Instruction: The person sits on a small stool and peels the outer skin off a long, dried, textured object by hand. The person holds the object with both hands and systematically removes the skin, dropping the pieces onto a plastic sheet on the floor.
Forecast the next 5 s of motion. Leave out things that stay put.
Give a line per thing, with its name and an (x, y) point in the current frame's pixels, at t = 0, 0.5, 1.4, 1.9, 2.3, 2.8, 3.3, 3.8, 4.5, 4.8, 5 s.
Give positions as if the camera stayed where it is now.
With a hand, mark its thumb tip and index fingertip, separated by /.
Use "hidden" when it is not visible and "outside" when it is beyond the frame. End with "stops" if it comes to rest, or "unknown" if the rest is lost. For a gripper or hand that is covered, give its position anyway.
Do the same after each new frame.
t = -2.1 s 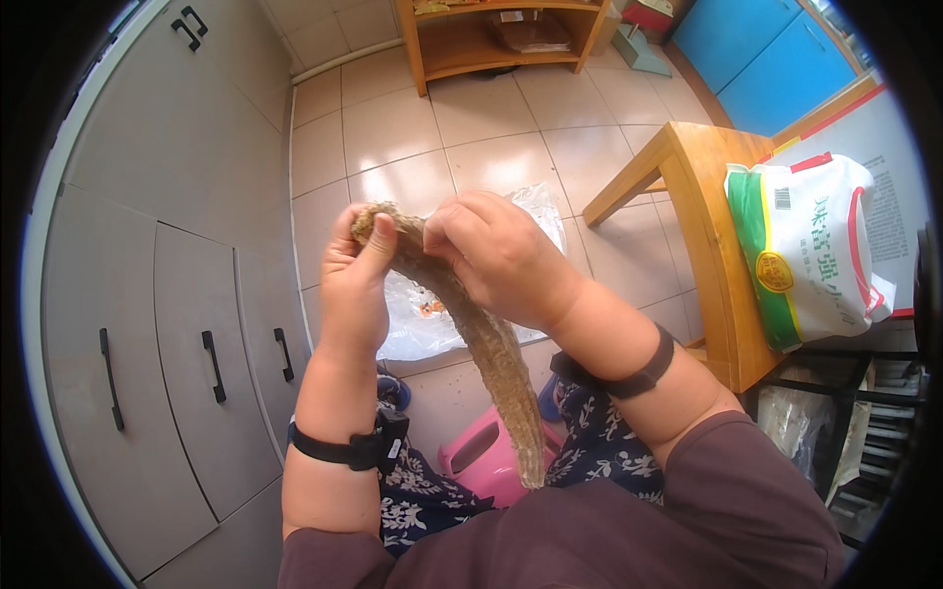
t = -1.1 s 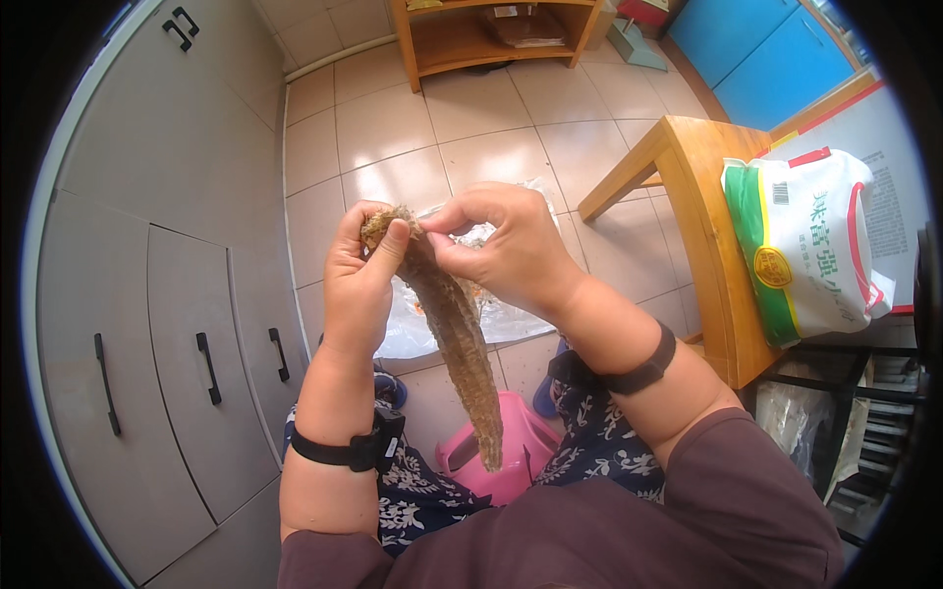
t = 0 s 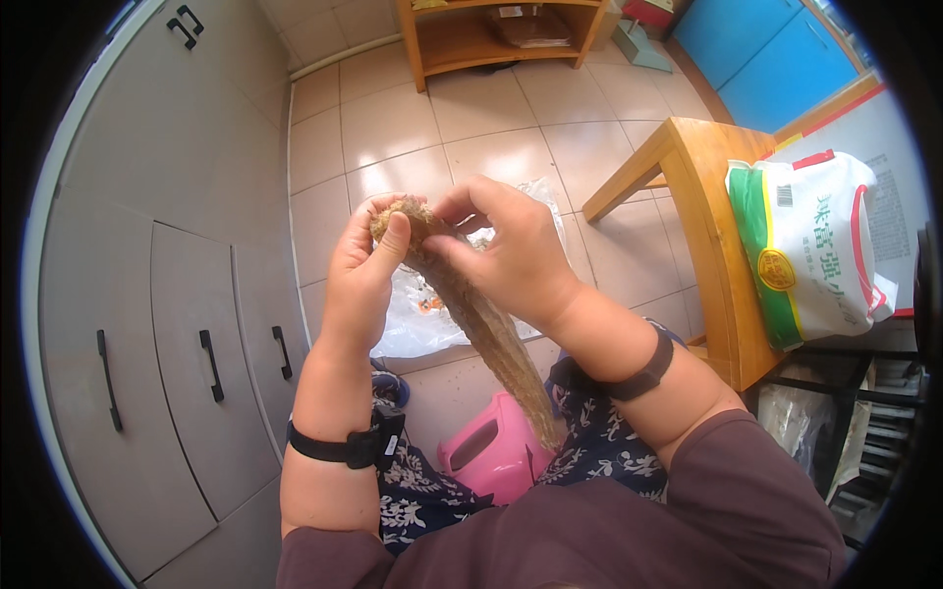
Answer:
long dried brown ridged gourd: (474, 312) (454, 311) (489, 247) (428, 227) (437, 226) (518, 239) (490, 217) (471, 186) (502, 202) (479, 190) (464, 181)
left hand: (396, 214)/(415, 200) (411, 229)/(403, 200) (417, 230)/(414, 226) (423, 242)/(428, 233) (426, 244)/(434, 236) (402, 227)/(406, 222) (364, 220)/(369, 214) (347, 220)/(348, 213) (378, 232)/(381, 228) (342, 224)/(344, 219) (322, 226)/(323, 219)
right hand: (436, 240)/(444, 213) (453, 217)/(453, 208) (439, 225)/(444, 203) (449, 237)/(465, 231) (449, 233)/(471, 230) (455, 200)/(460, 197) (504, 169)/(503, 172) (456, 226)/(456, 227) (434, 211)/(442, 212) (468, 191)/(479, 192) (476, 194)/(484, 198)

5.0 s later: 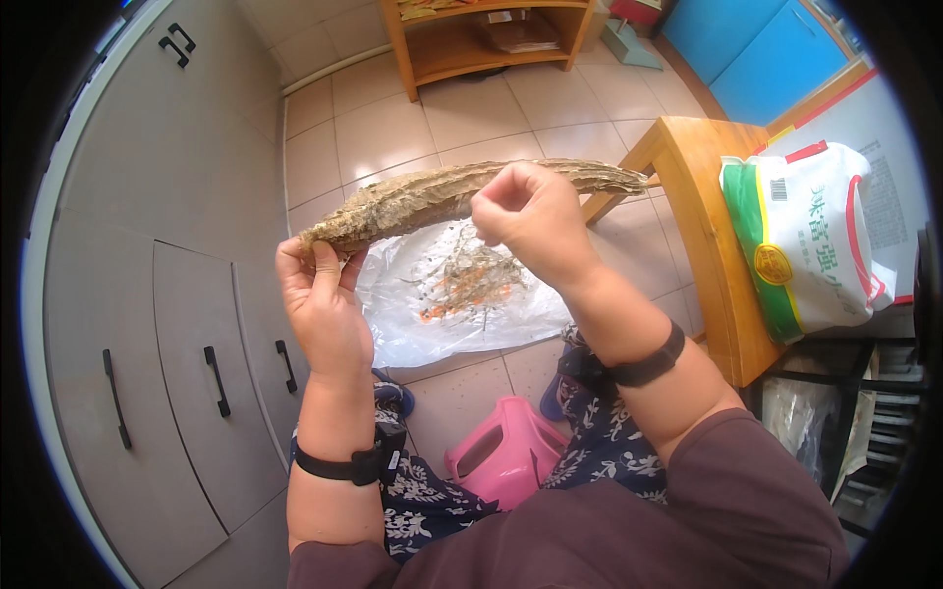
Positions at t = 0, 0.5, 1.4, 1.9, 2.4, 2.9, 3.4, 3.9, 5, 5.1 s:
long dried brown ridged gourd: (457, 191) (491, 221) (496, 203) (486, 178) (470, 191) (482, 171) (467, 175) (466, 184) (456, 190) (455, 189)
left hand: (318, 242)/(319, 235) (348, 235)/(356, 232) (348, 246)/(365, 237) (353, 280)/(362, 205) (429, 268)/(391, 209) (390, 251)/(389, 205) (412, 254)/(393, 205) (419, 266)/(404, 211) (412, 258)/(400, 211) (410, 259)/(398, 212)
right hand: (469, 204)/(478, 208) (418, 250)/(421, 221) (460, 241)/(448, 171) (480, 201)/(465, 153) (472, 213)/(461, 164) (441, 235)/(431, 213) (438, 246)/(425, 225) (443, 257)/(445, 240) (444, 246)/(454, 240) (442, 247)/(455, 241)

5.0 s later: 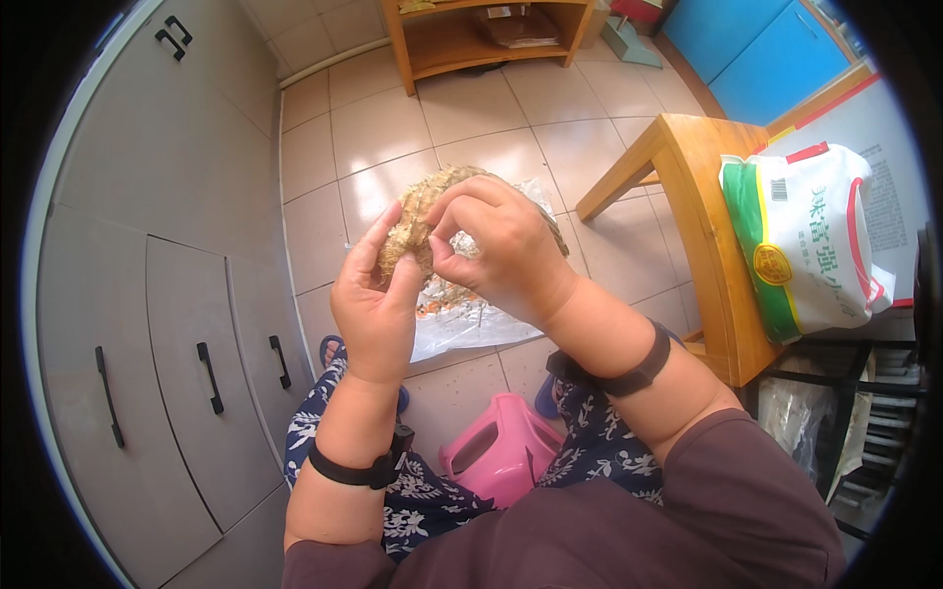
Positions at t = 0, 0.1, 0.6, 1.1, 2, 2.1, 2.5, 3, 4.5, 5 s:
long dried brown ridged gourd: (454, 184) (453, 183) (444, 188) (435, 194) (431, 204) (431, 204) (434, 199) (430, 219) (431, 212) (430, 189)
left hand: (408, 253)/(397, 205) (406, 254)/(395, 206) (385, 251)/(373, 203) (408, 247)/(388, 203) (398, 252)/(399, 216) (400, 253)/(401, 218) (397, 254)/(398, 217) (392, 254)/(392, 221) (392, 260)/(398, 219) (358, 252)/(362, 213)
right hand: (441, 241)/(451, 234) (440, 242)/(452, 236) (449, 225)/(459, 221) (422, 245)/(427, 228) (438, 241)/(437, 231) (438, 241)/(437, 231) (445, 231)/(450, 229) (449, 215)/(462, 213) (452, 229)/(456, 217) (456, 225)/(462, 222)

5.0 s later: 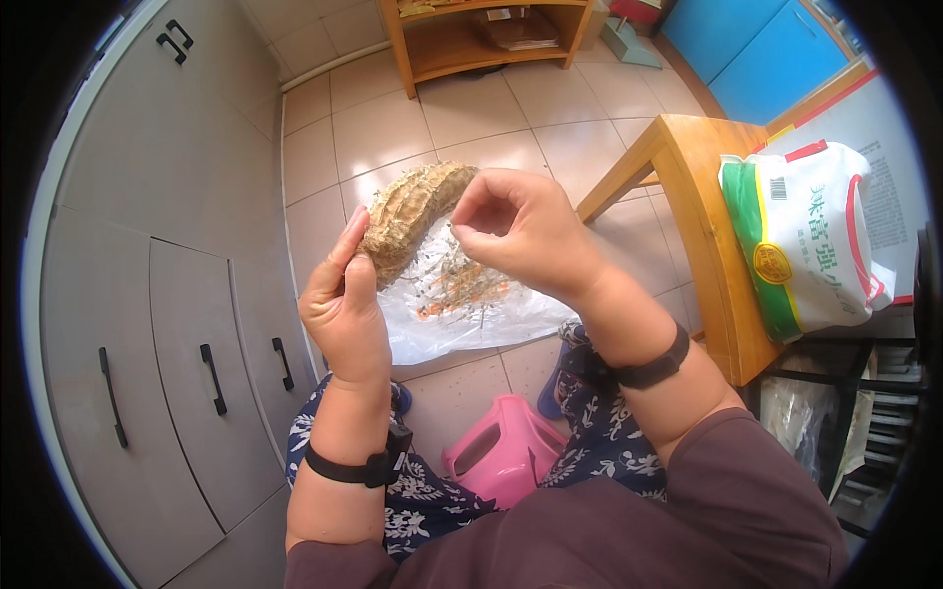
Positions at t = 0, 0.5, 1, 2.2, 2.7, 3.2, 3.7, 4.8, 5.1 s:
long dried brown ridged gourd: (430, 191) (424, 216) (423, 204) (433, 252) (432, 258) (422, 261) (406, 258) (437, 272) (441, 269)
left hand: (360, 254)/(363, 216) (415, 255)/(391, 218) (407, 245)/(384, 218) (424, 259)/(411, 230) (417, 254)/(406, 228) (410, 259)/(399, 232) (414, 255)/(402, 233) (405, 247)/(418, 229) (398, 243)/(419, 229)
right hand: (456, 227)/(462, 223) (448, 236)/(427, 201) (432, 242)/(440, 224) (444, 232)/(448, 226) (441, 243)/(445, 234) (431, 253)/(435, 235) (433, 255)/(436, 242) (434, 243)/(434, 237) (435, 241)/(431, 232)

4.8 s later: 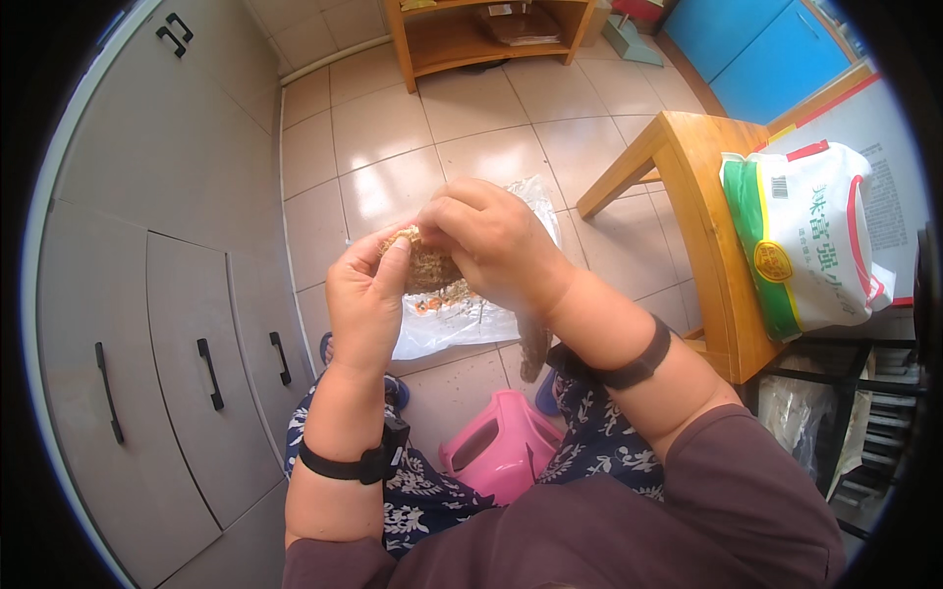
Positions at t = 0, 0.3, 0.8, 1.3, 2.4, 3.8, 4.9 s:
long dried brown ridged gourd: (438, 265) (442, 263) (445, 257) (463, 226) (452, 255) (414, 242) (425, 248)
left hand: (405, 240)/(418, 222) (398, 236)/(419, 222) (390, 235)/(409, 219) (375, 236)/(387, 215) (405, 233)/(412, 222) (378, 221)/(383, 211) (385, 233)/(391, 231)
right hand: (435, 236)/(435, 230) (436, 234)/(433, 225) (434, 221)/(435, 210) (452, 190)/(452, 176) (438, 221)/(444, 211) (434, 250)/(437, 238) (439, 242)/(446, 228)

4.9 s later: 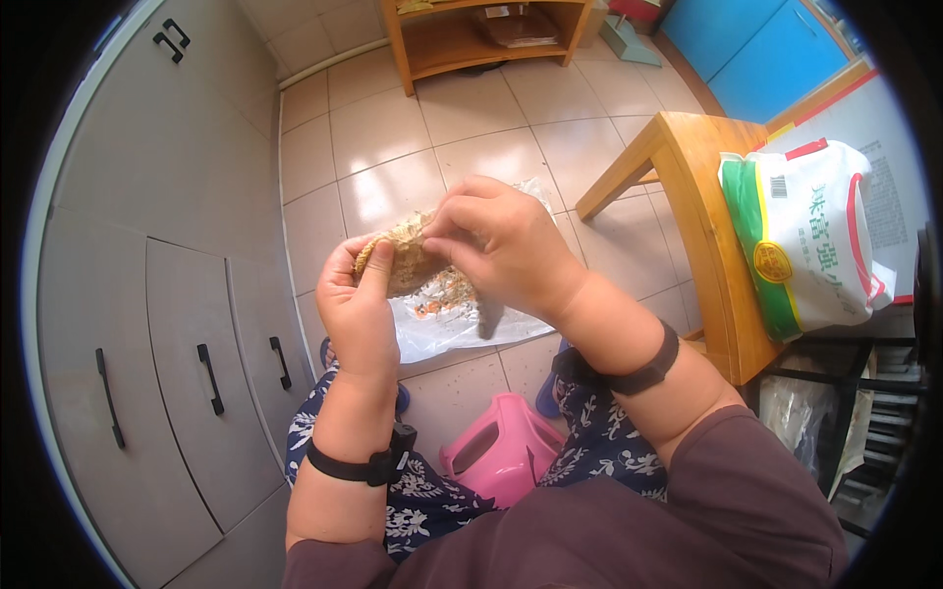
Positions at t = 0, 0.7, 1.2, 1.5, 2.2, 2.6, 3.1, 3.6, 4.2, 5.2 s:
long dried brown ridged gourd: (421, 253) (425, 271) (435, 250) (456, 240) (425, 262) (421, 264) (419, 263) (451, 238) (420, 260) (416, 226)
left hand: (382, 239)/(388, 236) (404, 241)/(407, 236) (381, 238)/(393, 236) (374, 235)/(382, 231) (395, 235)/(397, 230) (395, 235)/(393, 229) (388, 234)/(387, 231) (379, 234)/(379, 230) (397, 239)/(393, 238) (393, 237)/(390, 236)
right hand: (436, 247)/(443, 233) (436, 254)/(452, 249) (444, 219)/(465, 216) (464, 196)/(468, 192) (433, 248)/(443, 240) (432, 238)/(433, 233) (428, 234)/(427, 224) (450, 200)/(458, 197) (426, 248)/(438, 240) (426, 237)/(444, 230)

